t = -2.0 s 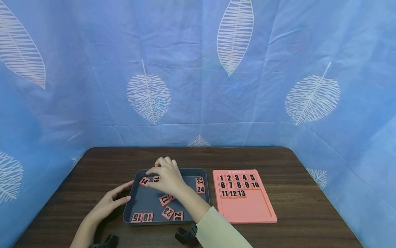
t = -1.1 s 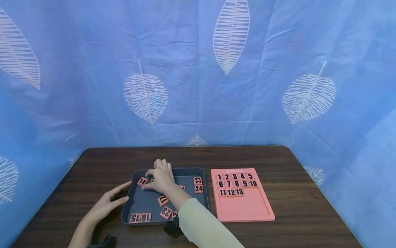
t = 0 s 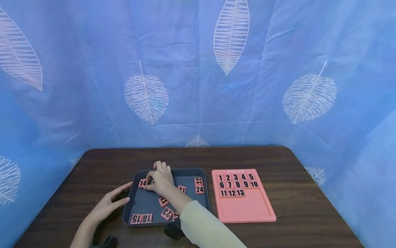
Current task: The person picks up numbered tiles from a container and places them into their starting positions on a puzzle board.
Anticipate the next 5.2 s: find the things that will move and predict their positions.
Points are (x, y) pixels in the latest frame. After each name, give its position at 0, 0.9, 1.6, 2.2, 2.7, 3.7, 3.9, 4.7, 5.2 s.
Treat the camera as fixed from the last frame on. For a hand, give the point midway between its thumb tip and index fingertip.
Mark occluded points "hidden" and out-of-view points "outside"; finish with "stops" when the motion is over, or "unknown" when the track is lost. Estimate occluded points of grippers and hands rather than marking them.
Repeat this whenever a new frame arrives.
pink number tile 14: (143, 183) (152, 183) (169, 194) (189, 196) (213, 194) (246, 193) stops
right hand: (149, 184) (158, 183) (176, 195) (196, 196) (221, 196) (253, 193) (255, 193) (255, 192) (251, 190)

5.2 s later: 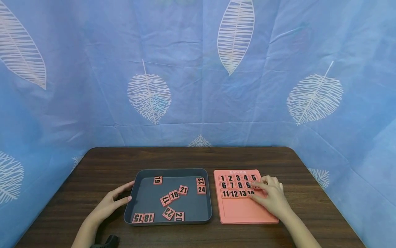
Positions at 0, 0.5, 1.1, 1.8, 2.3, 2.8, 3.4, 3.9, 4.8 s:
right hand: (254, 191) (234, 191) (209, 192) (182, 199) (153, 211) (140, 217) (141, 218) (145, 217) (146, 216)

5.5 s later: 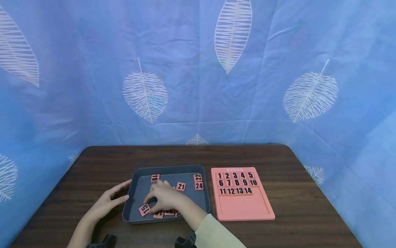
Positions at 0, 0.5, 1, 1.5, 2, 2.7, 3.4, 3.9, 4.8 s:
pink number tile 15: (145, 209) (152, 199) (168, 195) (189, 193) (215, 189) (246, 191) (258, 191) (256, 191) hidden
right hand: (150, 209) (158, 203) (173, 199) (195, 199) (220, 194) (251, 196) (262, 195) (262, 194) (235, 187)

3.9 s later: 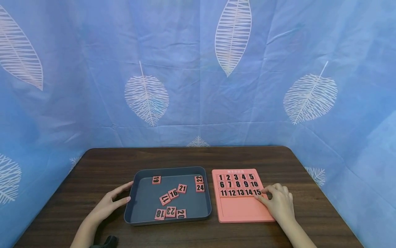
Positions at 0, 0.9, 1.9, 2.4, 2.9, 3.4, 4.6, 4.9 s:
pink number tile 16: (173, 194) (173, 194) (173, 194) (173, 194) (173, 193) (174, 194) (209, 191) (221, 194)
right hand: (263, 195) (236, 189) (186, 192) (179, 192) (178, 193) (179, 195) (215, 193) (227, 196)

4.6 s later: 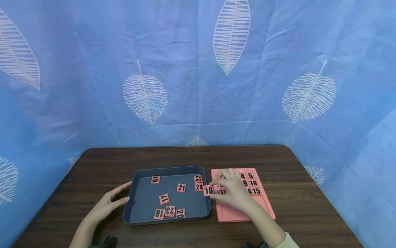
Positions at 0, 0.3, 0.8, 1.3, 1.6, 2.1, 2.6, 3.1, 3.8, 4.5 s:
pink number tile 16: (209, 191) (220, 194) (228, 199) (225, 201) stops
right hand: (214, 193) (226, 196) (233, 200) (230, 202) (229, 202) (221, 196) (197, 195) (178, 196) (171, 199) (173, 197)

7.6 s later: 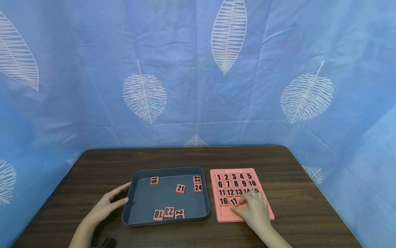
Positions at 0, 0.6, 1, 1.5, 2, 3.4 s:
right hand: (239, 208) (239, 206) (231, 202) (205, 201) (180, 206) (164, 217)

